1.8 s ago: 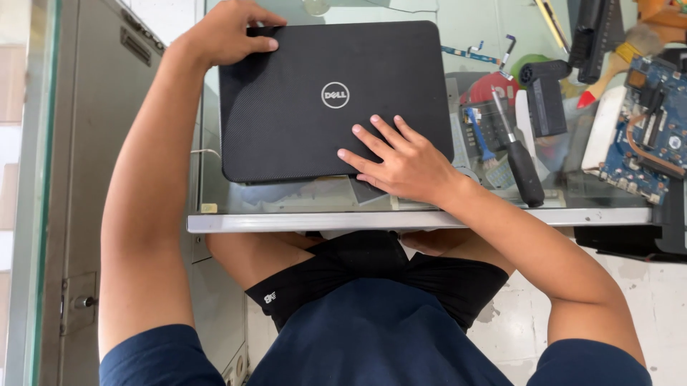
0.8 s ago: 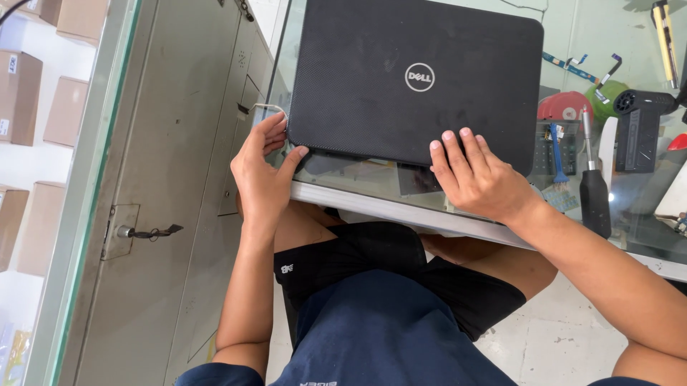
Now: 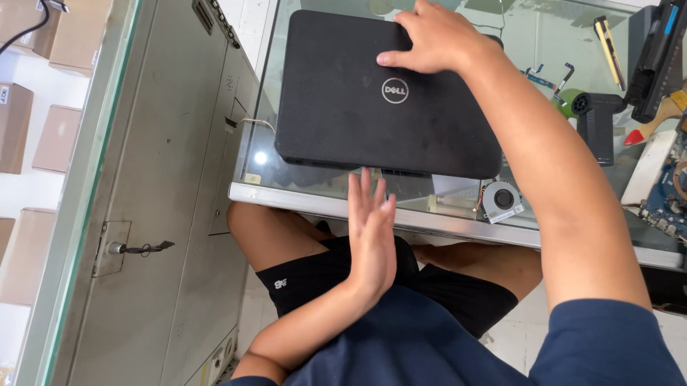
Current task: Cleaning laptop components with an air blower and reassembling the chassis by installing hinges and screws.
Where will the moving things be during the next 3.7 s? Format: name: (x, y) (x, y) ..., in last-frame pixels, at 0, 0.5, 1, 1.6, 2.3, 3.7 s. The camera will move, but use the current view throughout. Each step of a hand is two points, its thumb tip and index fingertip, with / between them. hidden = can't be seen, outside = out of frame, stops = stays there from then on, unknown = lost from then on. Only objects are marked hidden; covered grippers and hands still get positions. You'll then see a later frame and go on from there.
black Dell laptop: (392, 96) (388, 60) (361, 101) (369, 113) (380, 110) (377, 93)
left hand: (383, 204)/(348, 175) (339, 123)/(283, 83) (355, 17)/(342, 3) (398, 52)/(397, 44) unknown
right hand: (381, 59)/(400, 33) (449, 9)/(444, 9) (388, 187)/(387, 171) (392, 190)/(375, 196) (406, 201)/(408, 177) (435, 134)/(443, 107)

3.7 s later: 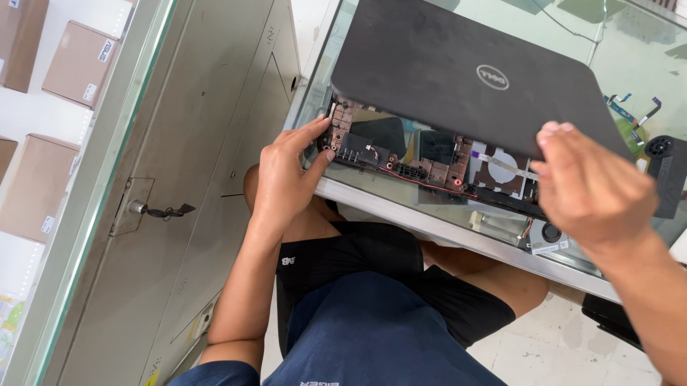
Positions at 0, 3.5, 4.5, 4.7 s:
black Dell laptop: (472, 96) (452, 108) (439, 110) (435, 118)
left hand: (328, 152)/(329, 119) (495, 227)/(511, 205) (486, 228)/(514, 208) (485, 232)/(509, 211)

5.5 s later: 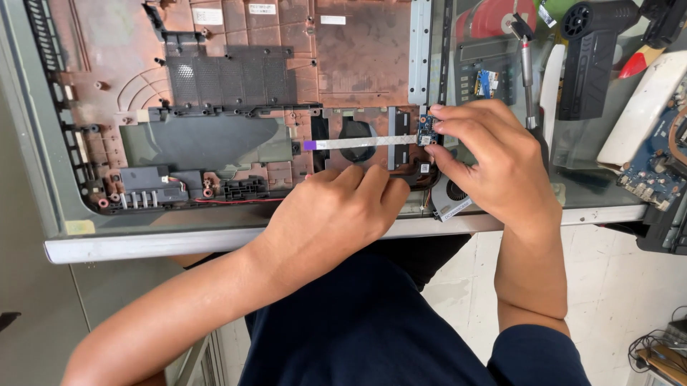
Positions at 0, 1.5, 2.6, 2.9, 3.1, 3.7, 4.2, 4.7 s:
small USB circuit board with white ribbon cable: (427, 129) (437, 121) (437, 121) (436, 121) (438, 120) stops
left hand: (365, 173)/(371, 201) (396, 168)/(425, 124) (397, 167)/(431, 117) (394, 166)/(428, 124) (391, 179)/(425, 128) (394, 185)/(427, 130) (390, 187)/(426, 132) (383, 157)/(407, 124)
right hand: (428, 141)/(440, 128) (434, 134)/(452, 114) (434, 139)/(442, 119) (431, 141)/(443, 121) (497, 126)/(507, 109) (508, 64)/(508, 62) (561, 119)/(564, 119) (518, 120)/(515, 125)

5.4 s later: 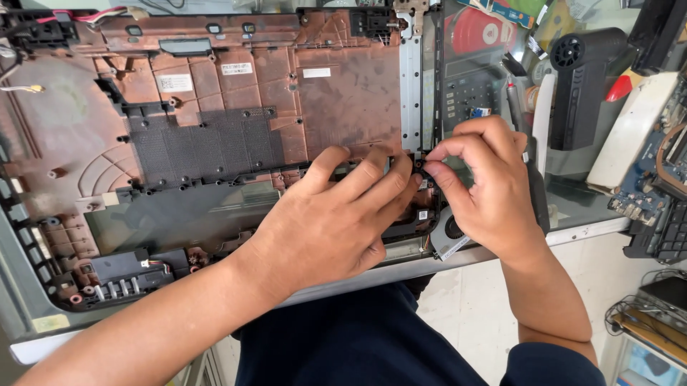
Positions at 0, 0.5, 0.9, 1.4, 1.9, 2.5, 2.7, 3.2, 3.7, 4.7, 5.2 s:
black-handled electric screwdriver: (526, 155) (526, 155) (526, 155) (526, 155) (526, 155) (526, 155) (540, 170) (659, 206) (583, 219) (562, 230) (554, 223)
small USB circuit board with white ribbon cable: (422, 175) (423, 170) (424, 171) (429, 166) (430, 169) (433, 170) (439, 170) (433, 180) (424, 181) (425, 183) (430, 184)
left hand: (383, 227)/(406, 175) (388, 224)/(410, 176) (385, 226)/(419, 176) (386, 230)/(423, 179) (394, 242)/(427, 177) (396, 238)/(434, 183) (399, 231)/(437, 180) (393, 237)/(430, 189) (383, 236)/(418, 193) (384, 241)/(419, 193) (388, 240)/(424, 193)
right hand: (433, 159)/(435, 157) (433, 157)/(435, 156) (426, 156)/(433, 156) (439, 180)/(444, 180) (446, 190)/(437, 187) (549, 200)/(560, 185) (519, 214)/(554, 188) (657, 265)/(686, 231) (685, 249)/(657, 210) (649, 250)/(647, 229) unknown

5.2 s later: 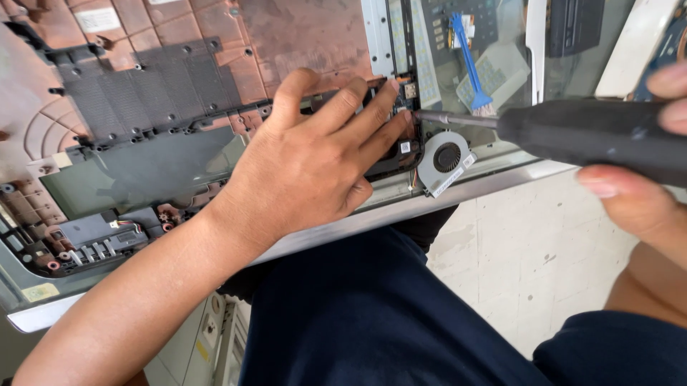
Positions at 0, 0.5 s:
left hand: (371, 169)/(402, 110) (366, 154)/(391, 109)

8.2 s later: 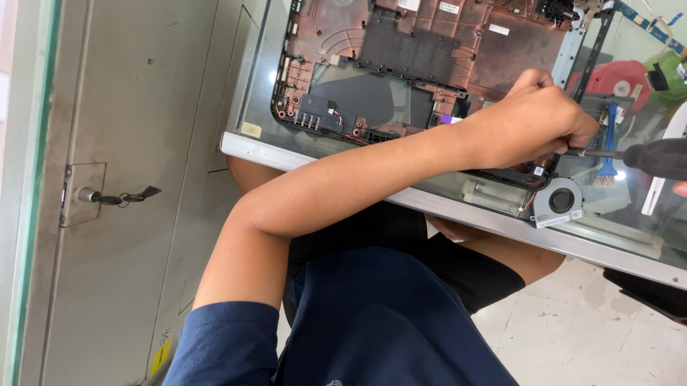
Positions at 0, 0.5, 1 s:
left hand: (541, 125)/(552, 147) (552, 120)/(592, 127) (553, 125)/(581, 120)

